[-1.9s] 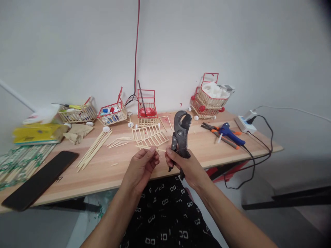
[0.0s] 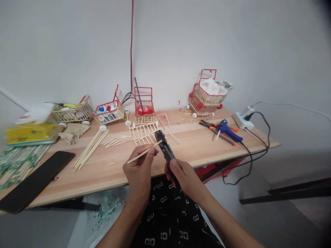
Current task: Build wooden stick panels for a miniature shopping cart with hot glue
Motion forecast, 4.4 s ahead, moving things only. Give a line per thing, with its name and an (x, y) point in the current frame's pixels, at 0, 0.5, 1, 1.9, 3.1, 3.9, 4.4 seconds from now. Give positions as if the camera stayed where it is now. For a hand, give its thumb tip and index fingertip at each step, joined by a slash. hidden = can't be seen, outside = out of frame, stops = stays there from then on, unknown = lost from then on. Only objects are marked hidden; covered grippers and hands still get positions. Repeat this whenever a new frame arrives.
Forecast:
black cutting pliers: (167, 152) (166, 152) (165, 154) (165, 151) (166, 151) (182, 139) (179, 143)
thin wooden stick: (144, 152) (143, 152) (143, 154) (144, 152) (146, 153) (156, 152) (156, 154)
left hand: (154, 149)/(154, 147) (153, 149)/(152, 147) (152, 152)/(150, 150) (154, 149)/(154, 148) (157, 149)/(156, 147) (165, 152)/(163, 156) (169, 156)/(168, 162)
right hand: (170, 159)/(167, 175) (166, 163)/(171, 176) (165, 166)/(172, 173) (168, 162)/(170, 176) (167, 162)/(172, 178) (169, 150)/(172, 164) (167, 155)/(171, 166)

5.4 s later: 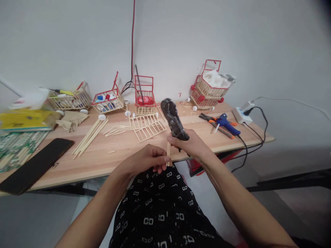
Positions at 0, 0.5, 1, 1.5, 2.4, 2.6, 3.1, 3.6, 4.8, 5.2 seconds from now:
black cutting pliers: (174, 123) (157, 136) (158, 138) (171, 121) (175, 145) (174, 146) (175, 147) (179, 149) (156, 144) (139, 136)
thin wooden stick: (169, 153) (165, 148) (161, 144) (158, 140) (162, 156) (162, 157) (162, 157) (160, 162) (144, 156) (126, 160)
left hand: (172, 159)/(172, 168) (163, 146)/(164, 146) (160, 146)/(161, 151) (161, 144)/(162, 147) (168, 156)/(169, 152) (167, 156)/(169, 153) (166, 157)/(168, 155) (164, 157)/(164, 160) (148, 155)/(149, 153) (128, 157)/(130, 153)
right hand: (167, 138)/(171, 140) (164, 142)/(163, 140) (169, 145)/(162, 142) (168, 133)/(171, 136) (181, 152)/(185, 158) (181, 153)/(191, 160) (181, 155)/(195, 158) (183, 161)/(191, 154) (159, 150)/(174, 153) (141, 141)/(159, 147)

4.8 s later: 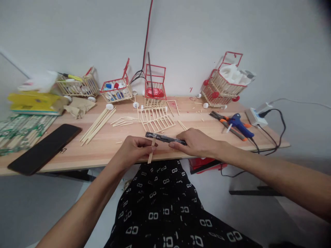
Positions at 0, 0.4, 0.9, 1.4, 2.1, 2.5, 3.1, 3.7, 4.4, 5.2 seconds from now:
black cutting pliers: (165, 138) (149, 128) (174, 117) (203, 110) (215, 108) (217, 108) (220, 107) (208, 106) (194, 116) (187, 118)
thin wooden stick: (152, 149) (133, 152) (146, 137) (147, 141) (195, 119) (188, 121) (184, 126) stops
left hand: (158, 148)/(158, 147) (137, 149)/(138, 145) (148, 140)/(150, 138) (150, 139)/(150, 138) (202, 119)/(195, 119) (194, 122)/(193, 116) (189, 124)/(189, 118) (160, 128)/(161, 119) (124, 135)/(130, 124) (107, 144)/(118, 130)
right hand: (169, 145)/(183, 149) (152, 133)/(168, 141) (177, 121)/(181, 138) (205, 109)/(201, 125) (222, 106)/(203, 117) (223, 106)/(203, 117) (224, 107)/(204, 117) (205, 109)/(203, 122) (187, 119)/(202, 118) (132, 132)/(132, 136)

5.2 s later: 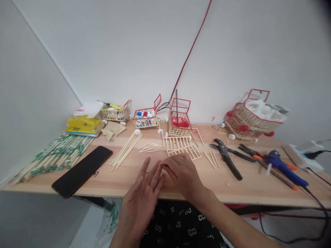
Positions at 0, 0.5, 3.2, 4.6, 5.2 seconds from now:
ladder-like wooden stick panel: (186, 153) (186, 153) (189, 154) (183, 163) (187, 170)
left hand: (142, 175)/(149, 159) (135, 183)/(143, 164) (173, 154)/(168, 159) (165, 157)/(165, 156) (165, 163)/(165, 163)
right hand: (164, 164)/(163, 168) (159, 169)/(160, 177) unknown

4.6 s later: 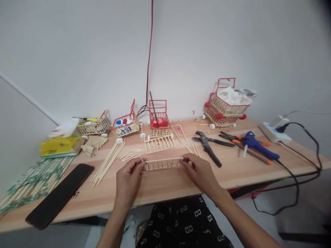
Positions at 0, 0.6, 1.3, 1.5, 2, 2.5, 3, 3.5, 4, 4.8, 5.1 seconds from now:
ladder-like wooden stick panel: (162, 164) (165, 171) (166, 175) (166, 173) (166, 174) (164, 178) (170, 186) (170, 184) (163, 177) (162, 170) (165, 160)
short wooden stick: hidden hidden (183, 145) (168, 152) (148, 159) (158, 151) (158, 148) (150, 158) (150, 158) (192, 152) (195, 151)
left hand: (144, 163)/(145, 160) (145, 169)/(146, 168) (144, 171)/(149, 170) (144, 171)/(147, 169) (145, 172)/(146, 171) (144, 172)/(146, 170) (145, 172)/(144, 173) (147, 174)/(146, 174) (147, 173)/(146, 173) (143, 168)/(142, 169) (148, 166)/(147, 164)
right hand: (183, 161)/(182, 161) (196, 147)/(196, 150) (186, 146)/(186, 148) (164, 147)/(165, 149) (145, 158)/(151, 160) (154, 150)/(158, 153) (154, 152)/(153, 156) (148, 170)/(150, 169) (151, 168)/(150, 172) (181, 156)/(183, 160) (183, 150)/(182, 157)

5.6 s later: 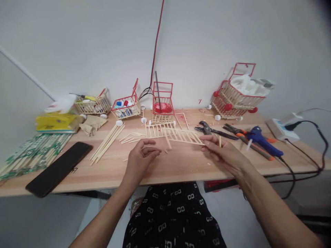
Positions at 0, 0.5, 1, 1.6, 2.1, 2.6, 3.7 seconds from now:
ladder-like wooden stick panel: (184, 137) (193, 141) (167, 149) (168, 150) (169, 150) (169, 150) (166, 152)
short wooden stick: (220, 141) (234, 147) (200, 150) (198, 146) (191, 148) (192, 147) (150, 138)
left hand: (159, 152)/(157, 144) (157, 155)/(159, 161) (117, 156)/(121, 155) (148, 156)/(153, 149) (154, 159)/(155, 146) (153, 158)/(154, 147) (145, 142)/(149, 142)
right hand: (204, 142)/(202, 139) (216, 145)/(213, 143) (187, 151)/(185, 149) (190, 148)/(186, 143) (184, 153)/(180, 140) (186, 150)/(184, 136) (156, 133)/(154, 138)

